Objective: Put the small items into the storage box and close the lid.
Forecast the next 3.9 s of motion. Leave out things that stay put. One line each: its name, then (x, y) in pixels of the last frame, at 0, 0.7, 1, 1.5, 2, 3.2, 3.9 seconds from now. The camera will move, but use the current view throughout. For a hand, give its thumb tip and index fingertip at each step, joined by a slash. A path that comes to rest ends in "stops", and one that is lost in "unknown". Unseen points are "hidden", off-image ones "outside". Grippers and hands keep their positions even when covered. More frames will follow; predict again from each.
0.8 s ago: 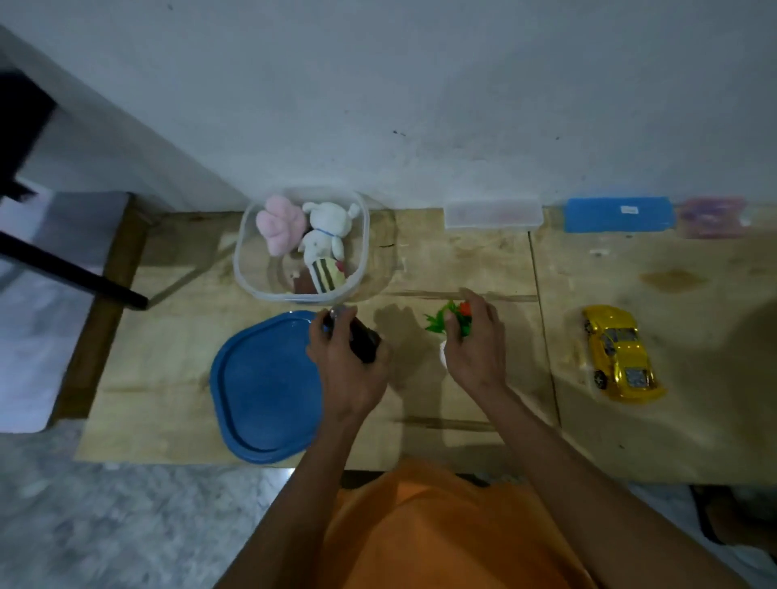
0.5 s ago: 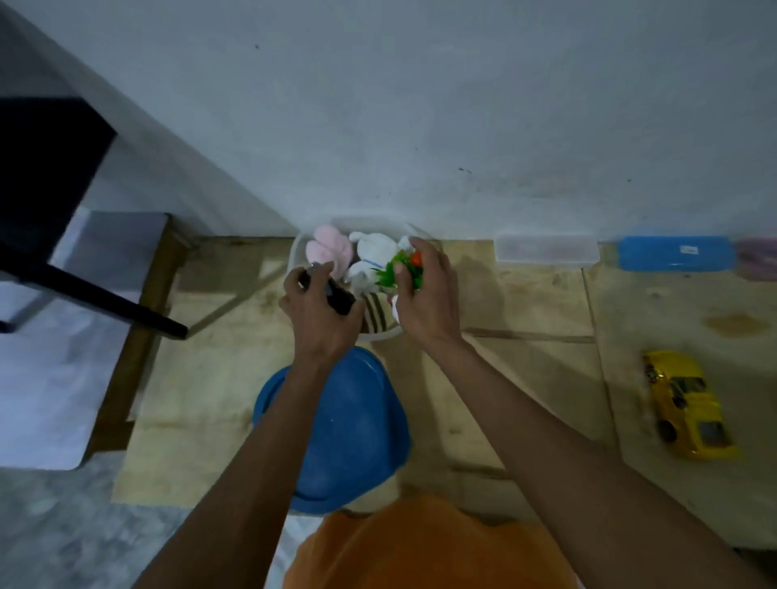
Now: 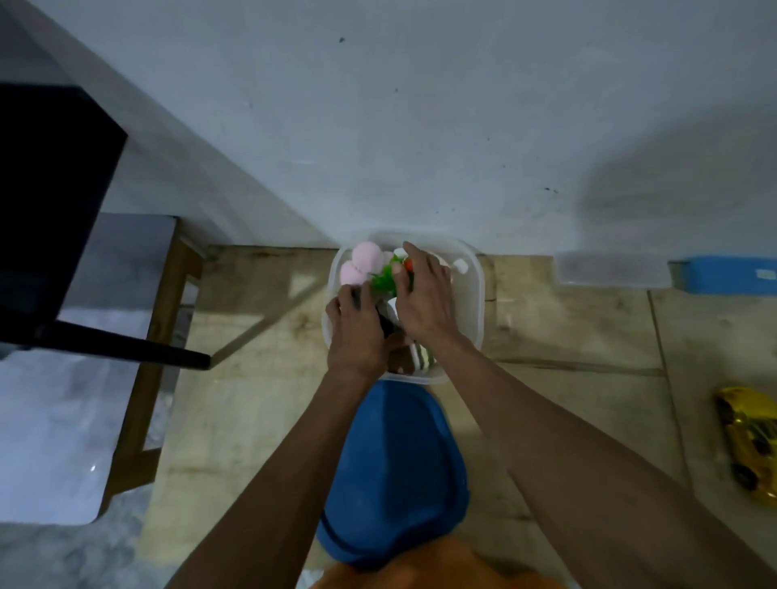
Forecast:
small black object: (378, 318) (368, 326) (365, 330) (365, 330) (365, 330) hidden hidden
blue plastic lid: (393, 471) (393, 471) (393, 471) (384, 477) (392, 511) (403, 301) (404, 298)
left hand: (408, 336)/(371, 287) (390, 325)/(350, 271) (397, 335)/(351, 291) (364, 492)/(309, 473) (350, 529)/(305, 498) (383, 315)/(342, 275) (394, 312)/(355, 267)
right hand: (401, 265)/(406, 246) (398, 272)/(417, 242) (437, 288)/(452, 257) (456, 461)/(464, 430) (456, 512)/(462, 479) (444, 315)/(487, 292) (426, 308)/(454, 270)

